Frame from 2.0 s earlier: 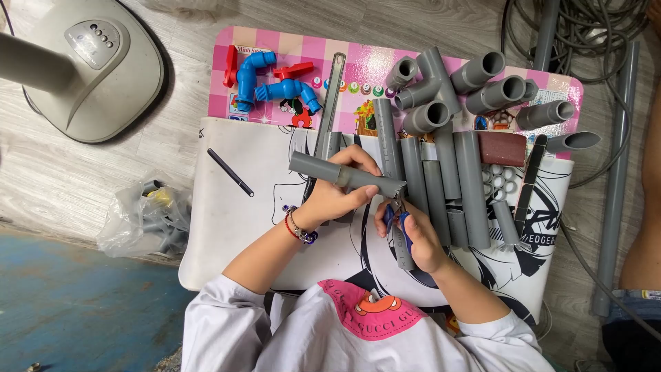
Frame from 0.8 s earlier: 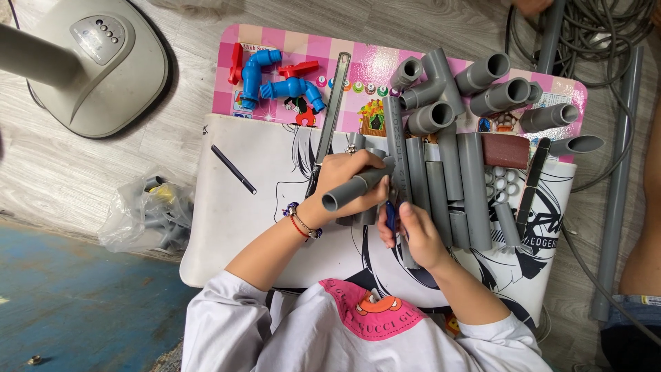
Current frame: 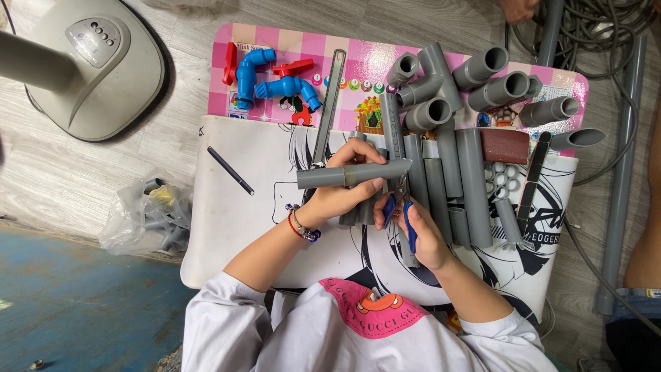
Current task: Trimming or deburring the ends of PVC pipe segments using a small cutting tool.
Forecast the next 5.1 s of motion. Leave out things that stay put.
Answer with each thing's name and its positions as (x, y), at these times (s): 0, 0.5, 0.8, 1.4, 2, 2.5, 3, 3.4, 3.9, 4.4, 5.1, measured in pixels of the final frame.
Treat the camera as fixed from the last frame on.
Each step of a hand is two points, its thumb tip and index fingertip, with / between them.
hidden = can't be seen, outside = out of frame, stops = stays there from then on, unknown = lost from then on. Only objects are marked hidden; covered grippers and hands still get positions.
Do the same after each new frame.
gray PVC pipe with angled tip and rubber band: (353, 175) (351, 180) (349, 180) (352, 189) (350, 189) (353, 190) (350, 190) (352, 194) (344, 179) (339, 189) (338, 195)
blue-handled flush cutters: (401, 210) (400, 207) (400, 207) (397, 209) (397, 208) (397, 208) (397, 209) (394, 209) (386, 214) stops
left hand: (382, 178)/(382, 161) (384, 182)/(383, 168) (382, 179)/(382, 167) (386, 182)/(381, 173) (385, 182)/(380, 173) (386, 183)/(381, 174) (384, 181)/(379, 172) (384, 181)/(377, 174) (369, 180)/(360, 168) (372, 188)/(368, 176) (373, 194)/(370, 181)
right hand: (417, 207)/(379, 204) (415, 205)/(381, 202) (411, 204)/(380, 203) (412, 199)/(380, 210) (411, 200)/(382, 210) (413, 200)/(383, 211) (410, 201)/(383, 211) (410, 199)/(382, 216) (399, 198)/(367, 223) (402, 212)/(369, 222) (404, 210)/(372, 222)

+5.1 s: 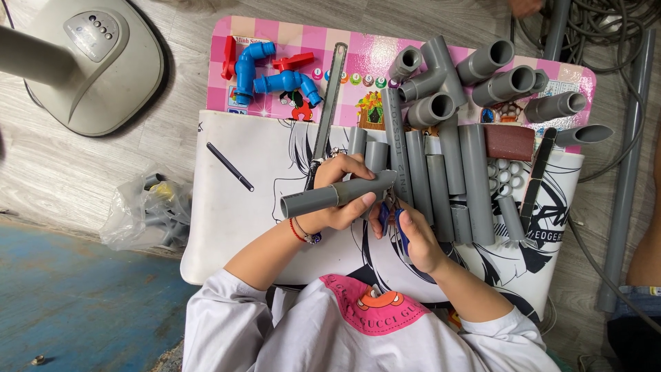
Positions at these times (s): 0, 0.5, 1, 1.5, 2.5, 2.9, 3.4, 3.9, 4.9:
gray PVC pipe with angled tip and rubber band: (339, 193) (339, 196) (340, 196) (342, 195) (344, 195) (344, 196) (344, 198) (345, 203) (359, 182)
left hand: (375, 193)/(372, 179) (376, 191)/(374, 179) (377, 192)/(375, 178) (379, 189)/(377, 177) (379, 190)/(377, 177) (379, 194)/(378, 179) (378, 193)/(378, 180) (380, 196)/(378, 184) (383, 174)/(368, 172)
right hand: (406, 209)/(373, 220) (407, 208)/(374, 221) (406, 208)/(374, 216) (407, 206)/(376, 218) (413, 207)/(376, 215) (412, 208)/(376, 220) (408, 205)/(377, 225) (409, 206)/(379, 225) (404, 190)/(375, 222)

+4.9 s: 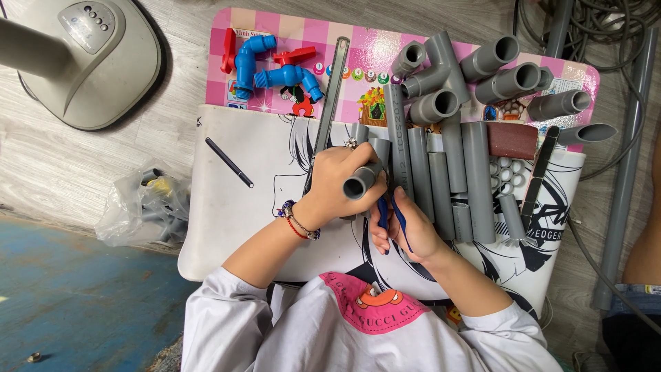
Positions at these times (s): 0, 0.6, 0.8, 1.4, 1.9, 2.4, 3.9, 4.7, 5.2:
gray PVC pipe with angled tip and rubber band: (362, 180) (373, 166) (368, 167) (388, 181) (386, 176) (398, 186) (366, 158) (371, 172) (362, 177)
blue-handled flush cutters: (391, 212) (397, 203) (405, 203) (464, 190) (470, 189) (464, 199) (437, 206) (437, 197) (411, 205)
left hand: (386, 172)/(371, 169) (388, 167)/(375, 161) (391, 163)/(386, 154) (413, 191)/(419, 165) (405, 181)/(413, 157) (422, 180)/(427, 164) (387, 164)/(387, 150) (410, 185)/(399, 168) (402, 174)/(391, 164)
right hand: (406, 188)/(376, 220) (409, 175)/(378, 202) (417, 176)/(383, 195) (448, 191)/(437, 181) (462, 192)/(444, 163) (457, 216)/(438, 161) (414, 220)/(412, 177) (422, 205)/(420, 174) (396, 201)/(403, 176)

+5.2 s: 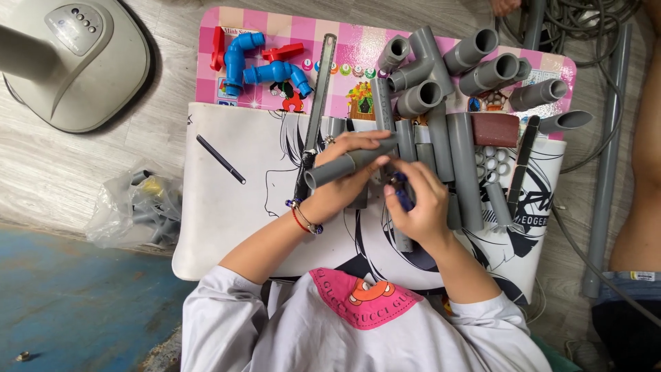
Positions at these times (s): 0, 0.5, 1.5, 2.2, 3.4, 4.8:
gray PVC pipe with angled tip and rubber band: (351, 161) (419, 147) (464, 130) (463, 132) (467, 135) (452, 140)
blue-handled flush cutters: (400, 189) (441, 165) (483, 145) (483, 146) (489, 148) (476, 147)
left hand: (389, 157)/(378, 147) (416, 173)/(407, 151) (376, 176)/(377, 175) (378, 177)/(375, 174) (349, 102)/(353, 103) (379, 124)/(380, 91)
right hand: (385, 186)/(391, 161) (411, 168)/(420, 155) (452, 139)/(462, 125) (452, 141)/(460, 128) (458, 146)/(460, 131) (446, 149)/(447, 138)

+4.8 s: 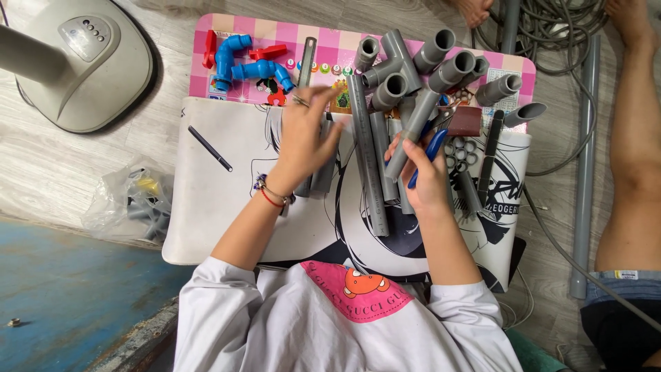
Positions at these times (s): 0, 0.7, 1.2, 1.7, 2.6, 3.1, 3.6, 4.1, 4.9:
gray PVC pipe with angled tip and rubber band: (412, 133) (344, 136) (327, 126) (327, 135) (328, 141) (328, 138) (368, 123) (324, 140) (326, 154)
blue-handled flush cutters: (433, 139) (381, 170) (367, 190) (370, 181) (373, 181) (371, 180) (391, 169) (362, 184) (354, 201)
short gray PVC pipe: (308, 160) (308, 160) (308, 160) (308, 160) (308, 160) (308, 160) (289, 151) (270, 143) (265, 140)
short gray PVC pipe: (326, 160) (326, 160) (326, 160) (326, 160) (326, 160) (326, 160) (315, 156) (302, 152) (305, 136)
left hand: (345, 120)/(343, 89) (346, 122)/(350, 127) (324, 130)/(311, 92) (333, 136)/(316, 110) (337, 142)/(318, 130) (339, 143)/(322, 134) (367, 157)/(368, 145) (331, 146)/(333, 107) (353, 140)/(331, 159)
right hand: (407, 141)/(408, 132) (377, 175)/(369, 158) (374, 191)/(345, 184) (376, 180)/(349, 173) (381, 178)/(353, 175) (380, 175)/(355, 178) (406, 159)/(374, 167) (373, 169)/(344, 182) (359, 172)/(336, 194)

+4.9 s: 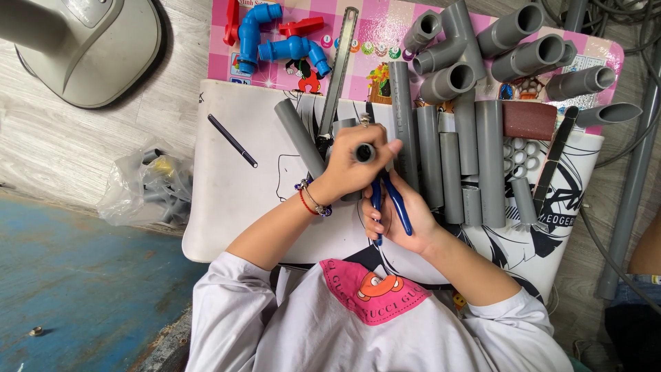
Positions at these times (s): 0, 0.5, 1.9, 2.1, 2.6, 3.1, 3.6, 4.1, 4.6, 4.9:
gray PVC pipe with angled tip and rubber band: (365, 155) (352, 161) (366, 158) (368, 159) (368, 158) (363, 170) (382, 159) (392, 169) (363, 188) (381, 164)
blue-handled flush cutters: (387, 202) (399, 204) (412, 193) (413, 191) (413, 191) (396, 201) (385, 213) (381, 216) (387, 211) (416, 192)
left hand: (400, 142)/(370, 161) (292, 138)/(343, 142) (354, 156)/(370, 154) (356, 157)/(371, 154) (353, 154)/(370, 154) (392, 151)/(377, 166) (402, 145)/(378, 160) (407, 155)/(386, 168) (397, 178)/(378, 180) (412, 164)/(412, 140)
right hand: (395, 169)/(368, 192) (413, 201)/(377, 193) (428, 188)/(386, 185) (429, 186)/(387, 183) (427, 186)/(389, 183) (414, 173)/(375, 201) (394, 178)/(370, 210) (386, 180)/(367, 209) (396, 178)/(373, 208) (434, 187)/(395, 196)

